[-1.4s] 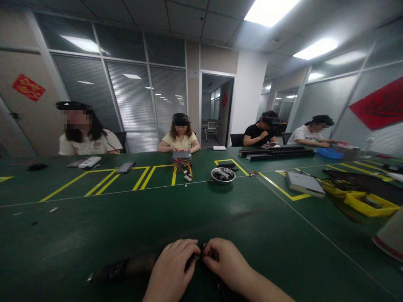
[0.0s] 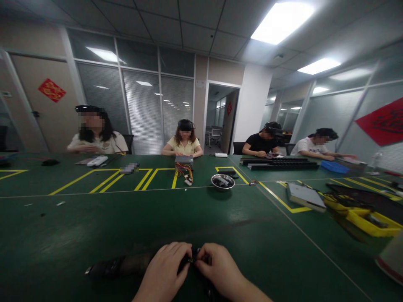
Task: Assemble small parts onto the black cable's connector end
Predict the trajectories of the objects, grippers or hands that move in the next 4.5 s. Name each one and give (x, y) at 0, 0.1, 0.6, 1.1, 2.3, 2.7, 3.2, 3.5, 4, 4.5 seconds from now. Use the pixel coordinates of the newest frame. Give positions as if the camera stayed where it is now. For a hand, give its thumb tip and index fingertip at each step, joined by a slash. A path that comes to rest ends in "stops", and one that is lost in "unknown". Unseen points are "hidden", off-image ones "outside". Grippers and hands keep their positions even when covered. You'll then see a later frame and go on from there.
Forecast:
right hand: (201, 264)/(199, 264) (201, 264)/(199, 264) (201, 264)/(199, 264) (200, 264)/(198, 263) (198, 257)/(195, 256) (197, 257)/(195, 257) (199, 259)/(198, 259) stops

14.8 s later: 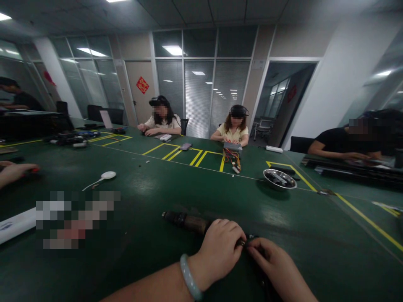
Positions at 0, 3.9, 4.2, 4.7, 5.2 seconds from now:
black corded electric screwdriver: (203, 226) outside outside outside (334, 254)
left hand: (244, 246)/(245, 242) (250, 258)/(255, 252) (251, 261)/(256, 256) (256, 263)/(264, 264) (254, 256)/(263, 250)
right hand: (251, 248)/(247, 251) outside outside outside outside/(384, 284)

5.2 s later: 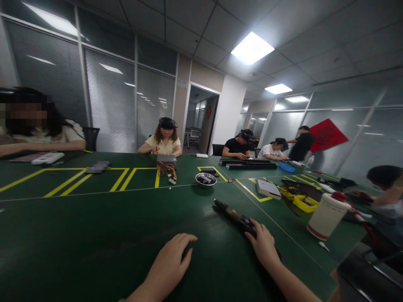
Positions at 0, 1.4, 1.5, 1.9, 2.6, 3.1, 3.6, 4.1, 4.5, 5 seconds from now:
black corded electric screwdriver: (234, 217) (149, 243) (146, 246) (142, 254) (142, 258) stops
left hand: (190, 250)/(197, 241) (171, 247)/(167, 233) (164, 251)/(164, 235) (182, 242)/(186, 225) (184, 250)/(189, 241) (186, 252)/(189, 237) (185, 253)/(190, 242) (187, 249)/(190, 241) (187, 248)/(191, 241) (186, 247)/(188, 238)
right hand: (249, 232)/(250, 220) (200, 249)/(197, 245) (196, 248)/(194, 244) (192, 252)/(191, 249) (193, 242)/(193, 241) (194, 245)/(193, 243) (196, 246)/(195, 245) (197, 249)/(195, 247) (198, 250)/(195, 247) (200, 252)/(197, 249)

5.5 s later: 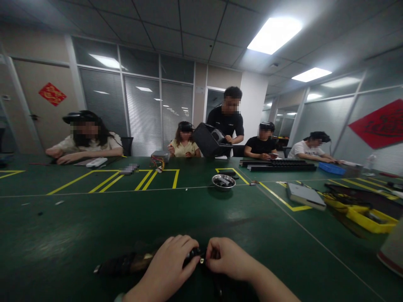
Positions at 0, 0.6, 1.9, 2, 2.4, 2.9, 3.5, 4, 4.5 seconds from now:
black corded electric screwdriver: (149, 261) (149, 262) (151, 263) (151, 263) (153, 263) (154, 262) (152, 268) (147, 279) (156, 264)
left hand: (196, 258)/(198, 252) (196, 258)/(198, 253) (195, 258)/(198, 255) (196, 259)/(199, 255) (197, 259)/(198, 255) (198, 261)/(199, 255) (196, 273)/(195, 254) (195, 278)/(201, 266) (198, 266)/(204, 251)
right hand: (212, 266)/(208, 262) (212, 265)/(208, 262) (213, 264)/(209, 261) (212, 265)/(209, 261) (212, 265)/(210, 263) (214, 266)/(212, 264) (216, 273)/(212, 271) (218, 275)/(213, 272) (220, 261)/(217, 259)

